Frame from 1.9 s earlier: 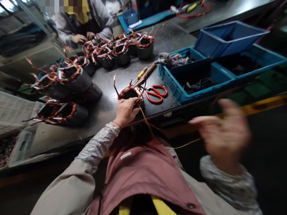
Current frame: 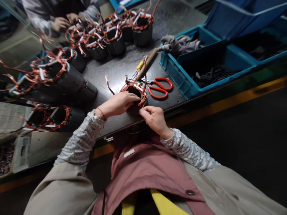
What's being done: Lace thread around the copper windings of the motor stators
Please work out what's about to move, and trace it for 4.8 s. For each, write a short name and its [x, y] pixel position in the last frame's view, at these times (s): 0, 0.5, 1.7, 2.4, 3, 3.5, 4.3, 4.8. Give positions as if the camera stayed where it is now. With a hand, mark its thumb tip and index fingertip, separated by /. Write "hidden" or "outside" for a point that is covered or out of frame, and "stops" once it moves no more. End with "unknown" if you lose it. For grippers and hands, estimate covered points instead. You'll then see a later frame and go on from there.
thin tan lacing thread: [140, 109] [156, 106] hidden [149, 126] [152, 120] [140, 108] [146, 112] [152, 122]
left hand: [133, 102]/[139, 103] [127, 112]/[130, 112] [141, 110]/[139, 103] [136, 110]/[133, 106] [131, 104]/[134, 100] [132, 102]/[135, 104] [147, 120]/[148, 124] [139, 113]/[138, 103]
right hand: [142, 111]/[142, 116] [166, 114]/[170, 94] unknown

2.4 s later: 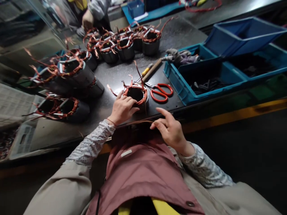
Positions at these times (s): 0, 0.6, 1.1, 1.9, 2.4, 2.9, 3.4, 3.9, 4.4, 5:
thin tan lacing thread: [147, 120] [151, 117] [142, 106] [146, 108] [150, 114] [147, 125] [151, 117] [154, 113] [149, 111] [151, 109]
left hand: [137, 107]/[135, 104] [133, 101]/[137, 98] [135, 100]/[137, 103] [146, 115]/[147, 120] [140, 110]/[140, 101] [144, 106]/[143, 101] [139, 110]/[140, 104] [135, 101]/[142, 95] [134, 102]/[143, 95] [138, 100]/[148, 96]
right hand: [158, 121]/[156, 110] [155, 122]/[153, 123] [143, 108]/[142, 110] [151, 113]/[147, 114] [161, 126]/[163, 132] [176, 156]/[179, 170] [155, 115]/[153, 108] [160, 119]/[158, 124] [151, 115]/[150, 122] [155, 111]/[153, 117]

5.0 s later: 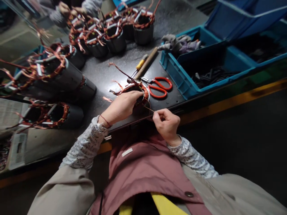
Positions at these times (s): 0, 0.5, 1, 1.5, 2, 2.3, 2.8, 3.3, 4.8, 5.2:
motor stator with copper windings: [135, 96] [134, 98] [134, 98] [134, 98] [134, 98] [134, 98] [134, 98] [136, 98] [139, 100] [141, 99]
thin tan lacing thread: [149, 109] [145, 106] [147, 109] [150, 115] [144, 111] [143, 111] [138, 131] [152, 121] [152, 115] [146, 109]
left hand: [134, 100]/[146, 94] [131, 94]/[131, 98] [149, 101]/[149, 105] [149, 105]/[151, 109] [145, 117]/[146, 121] [144, 121]/[147, 121] [144, 108]/[143, 105] [132, 109]/[133, 107] [142, 110]/[142, 106] [137, 100]/[145, 94]
right hand: [154, 111]/[153, 117] [151, 108]/[150, 101] [149, 119]/[143, 116] [158, 113]/[151, 112] [147, 103]/[149, 116] [149, 115]/[152, 122] [135, 159]/[142, 165] [161, 126]/[158, 115] [152, 120]/[155, 126] [145, 112]/[149, 117]

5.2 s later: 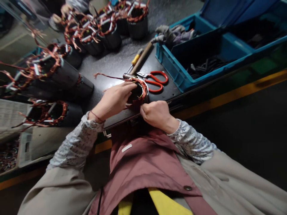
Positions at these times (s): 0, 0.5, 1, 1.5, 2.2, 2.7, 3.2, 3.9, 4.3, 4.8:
thin tan lacing thread: [142, 103] [138, 98] [143, 107] [145, 97] [149, 107] [139, 112] [146, 111] [146, 105] [142, 105] [143, 105]
left hand: [131, 94]/[139, 88] [133, 93]/[135, 97] [147, 100]/[149, 104] [142, 100]/[145, 104] [141, 105]/[140, 96] [139, 104]/[138, 102] [136, 105]/[138, 95] [130, 93]/[135, 91] [134, 93]/[139, 91] [135, 94]/[141, 93]
right hand: [140, 106]/[145, 111] [148, 103]/[148, 88] [146, 117]/[143, 119] [147, 96]/[148, 99] [157, 115]/[158, 121] [144, 115]/[147, 126] [156, 113]/[151, 108] [151, 109]/[149, 112] [146, 104]/[146, 109] [149, 103]/[149, 107]

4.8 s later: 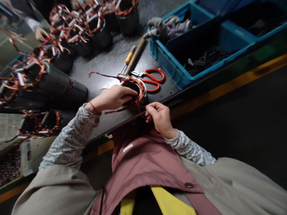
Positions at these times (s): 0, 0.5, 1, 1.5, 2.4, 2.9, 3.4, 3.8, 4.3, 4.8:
thin tan lacing thread: [141, 109] [140, 104] [144, 109] [140, 107] [141, 109] [142, 108] [141, 104] [139, 107] stops
left hand: [131, 98]/[138, 96] [133, 101]/[136, 100] [133, 99]/[132, 102] [131, 97]/[130, 101] [142, 106]/[143, 110] [140, 107]/[141, 110] [138, 106]/[141, 108] [140, 111]/[136, 115] [141, 112]/[137, 115] [135, 107]/[136, 108]
right hand: [147, 106]/[147, 110] [140, 105]/[141, 110] [157, 104]/[154, 101] [140, 109]/[140, 113] [142, 115]/[138, 116] [144, 111]/[141, 114] [138, 103]/[142, 111] [136, 107]/[143, 113] [139, 108]/[143, 111] [147, 108]/[151, 119]

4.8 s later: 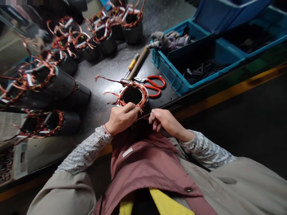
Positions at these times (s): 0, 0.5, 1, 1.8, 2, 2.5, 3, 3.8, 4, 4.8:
motor stator with copper windings: [133, 97] [133, 97] [134, 98] [125, 89] [125, 89] [125, 89] [125, 97] [125, 97] [125, 97] [119, 100]
thin tan lacing thread: [141, 110] [141, 119] [139, 113] [121, 106] [127, 106] [124, 98] [123, 112] [123, 113] [123, 112] hidden
red-handled scissors: [151, 85] [151, 85] [151, 85] [151, 85] [151, 85] [151, 85] [148, 84] [161, 116] [152, 115] hidden
left hand: [137, 110]/[137, 111] [137, 108]/[138, 109] [137, 110]/[137, 107] [117, 108]/[120, 106] [124, 103]/[129, 106] [117, 91]/[117, 99] [95, 130]/[99, 127] [121, 115]/[125, 117] [122, 115]/[125, 117] [127, 108]/[124, 85]
right hand: [149, 111]/[152, 122] [142, 127]/[151, 137] [142, 118]/[154, 126] [124, 111]/[120, 111] [128, 119]/[118, 120] [126, 102]/[127, 98] [143, 93]/[139, 85] [143, 128]/[141, 120] [134, 123]/[135, 119] unknown

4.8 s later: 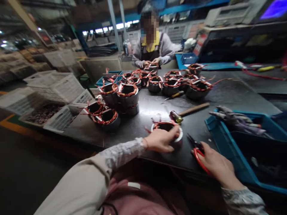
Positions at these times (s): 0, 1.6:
left hand: [171, 147]/[179, 127] [134, 123]/[140, 117]

